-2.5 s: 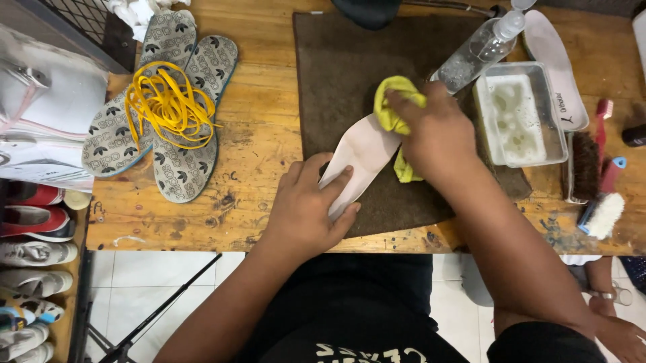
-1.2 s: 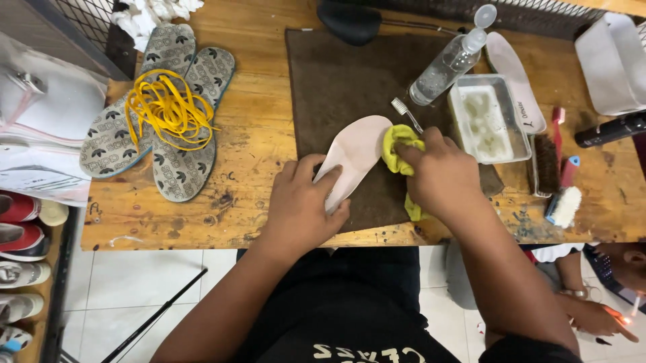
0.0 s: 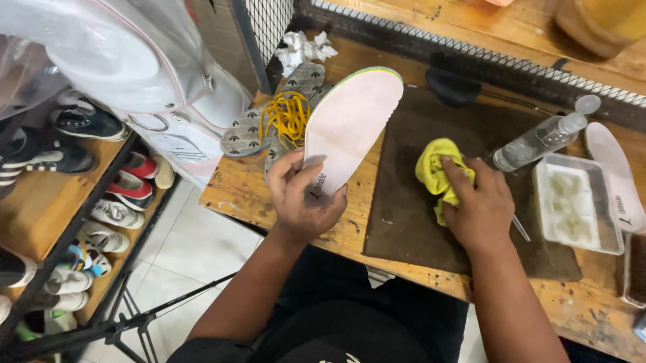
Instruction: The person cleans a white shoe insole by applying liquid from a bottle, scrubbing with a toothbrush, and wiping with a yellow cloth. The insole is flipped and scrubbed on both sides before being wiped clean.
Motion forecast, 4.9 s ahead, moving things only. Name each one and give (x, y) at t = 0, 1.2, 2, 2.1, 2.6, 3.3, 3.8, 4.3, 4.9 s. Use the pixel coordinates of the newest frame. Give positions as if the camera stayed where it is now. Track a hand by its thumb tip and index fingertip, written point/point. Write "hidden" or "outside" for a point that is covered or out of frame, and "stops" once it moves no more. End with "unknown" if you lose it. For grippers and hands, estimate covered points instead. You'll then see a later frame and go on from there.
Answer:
right hand: (451, 190)/(446, 160) (451, 204)/(455, 166) stops

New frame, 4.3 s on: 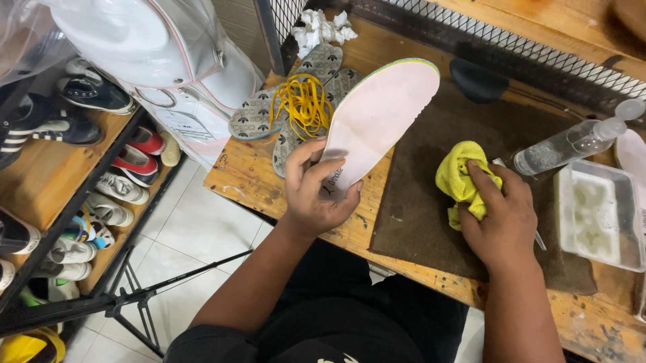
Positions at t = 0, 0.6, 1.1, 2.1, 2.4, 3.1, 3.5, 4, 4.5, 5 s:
white shoe insole: (372, 124) (364, 119) (397, 145) (436, 216) (455, 236) (516, 286) (500, 270) (463, 240) (424, 223) (317, 146)
yellow cloth: (463, 176) (463, 177) (469, 175) (479, 169) (474, 171) (471, 171) (469, 171) (469, 170) (472, 173) (460, 172)
left hand: (356, 182)/(341, 162) (349, 180)/(333, 156) (363, 193)/(356, 167) (396, 232)/(401, 211) (409, 248)/(418, 228) (465, 287)/(472, 270) (447, 276)/(454, 257) (413, 258)/(417, 231) (383, 243)/(383, 218) (306, 200)/(285, 175)
right hand: (465, 206)/(473, 166) (465, 207)/(473, 166) (474, 204)/(480, 166) (467, 198)/(493, 164) (467, 200)/(488, 165) (467, 205)/(488, 165) (464, 207)/(485, 165) (461, 206)/(481, 164) (450, 207)/(482, 167) (461, 201)/(470, 159)

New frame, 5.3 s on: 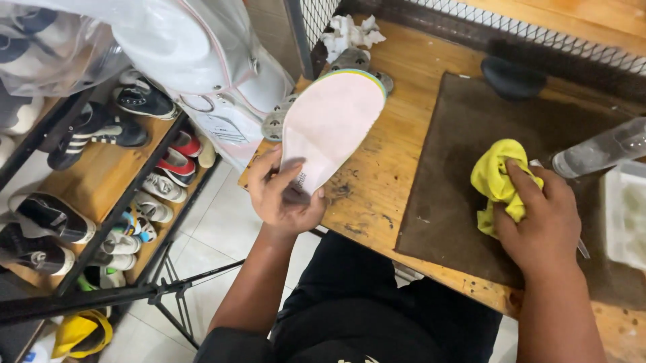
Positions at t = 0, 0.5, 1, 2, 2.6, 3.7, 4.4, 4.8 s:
white shoe insole: (325, 133) (351, 145) (463, 225) (338, 126) (371, 141) (399, 155) (469, 204) (468, 205)
yellow cloth: (499, 178) (503, 184) (500, 176) (498, 184) (491, 181) (460, 107) (453, 111) (453, 111)
clear toothbrush with white bristles: (582, 248) (582, 248) (582, 248) (582, 248) (582, 248) hidden (553, 202) outside
left hand: (319, 189)/(296, 166) (335, 198)/(315, 173) (413, 246)/(413, 226) (335, 182)/(321, 174) (351, 187)/(341, 178) (375, 192)/(371, 185) (437, 228)/(439, 216) (436, 232)/(443, 209)
right hand: (501, 209)/(512, 166) (504, 212)/(514, 171) (493, 218)/(515, 173) (501, 216)/(511, 172) (505, 217)/(500, 169) (483, 166)/(479, 136) (558, 237)/(562, 224) outside

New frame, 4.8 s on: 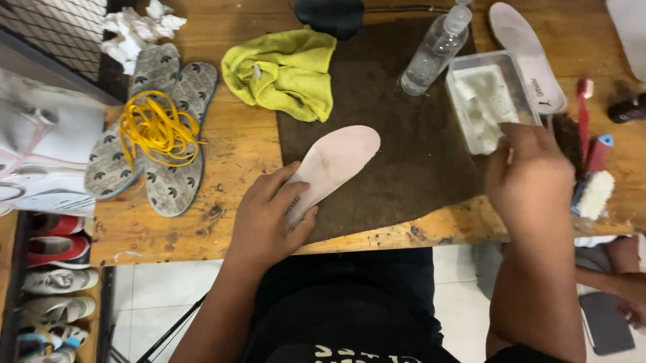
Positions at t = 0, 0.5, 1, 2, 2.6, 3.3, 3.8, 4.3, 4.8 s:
clear toothbrush with white bristles: (498, 131) (509, 120) (492, 127) (391, 156) (385, 162) (391, 156) (391, 155) (386, 158) (379, 166)
right hand: (508, 144)/(505, 126) (529, 147)/(521, 125) (509, 166)/(496, 132) (414, 183)/(398, 168) (414, 184)/(397, 171) (415, 175)/(401, 165) (416, 179)/(401, 165) (416, 180)/(397, 167) (409, 184)/(391, 175)

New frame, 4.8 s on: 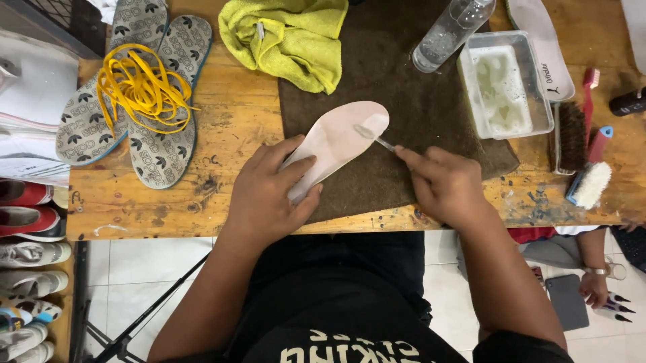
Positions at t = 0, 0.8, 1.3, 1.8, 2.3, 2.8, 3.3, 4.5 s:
clear toothbrush with white bristles: (388, 145) (403, 133) (391, 144) (385, 146) (403, 130) (396, 139) (382, 150) (401, 132)
right hand: (416, 166)/(399, 155) (428, 161)/(413, 147) (418, 166)/(402, 157) (417, 171)/(400, 157) (427, 160)/(415, 145) (422, 167)/(405, 151) (414, 173)/(395, 158) (428, 163)/(412, 146)

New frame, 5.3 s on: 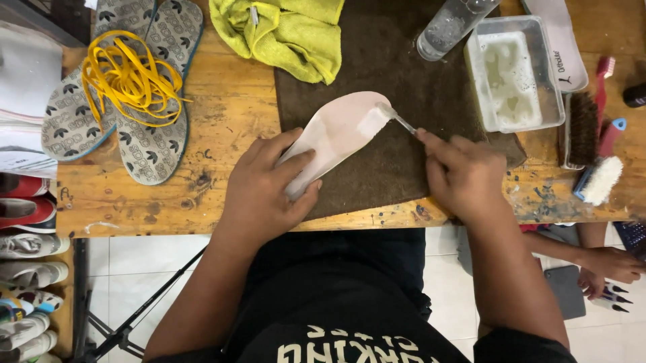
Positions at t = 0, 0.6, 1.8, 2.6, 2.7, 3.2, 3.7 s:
white shoe insole: (331, 138) (331, 138) (296, 143) (298, 146) (297, 149) (301, 147) (305, 143)
yellow cloth: (280, 30) (280, 30) (280, 30) (303, 48) (308, 64) (326, 58) (322, 57)
clear toothbrush with white bristles: (407, 125) (399, 134) (394, 79) (395, 66) stops
left hand: (313, 181)/(313, 155) (313, 181)/(313, 155) (290, 186)/(282, 160) (290, 184)/(282, 159) (291, 184)/(284, 159) (291, 186)/(286, 163) (292, 180)/(288, 159)
right hand: (433, 154)/(420, 139) (423, 162)/(410, 147) (393, 105)/(400, 81) (358, 101)/(356, 88) (349, 126)/(343, 122) (367, 94)/(366, 93) (369, 93)/(365, 90)

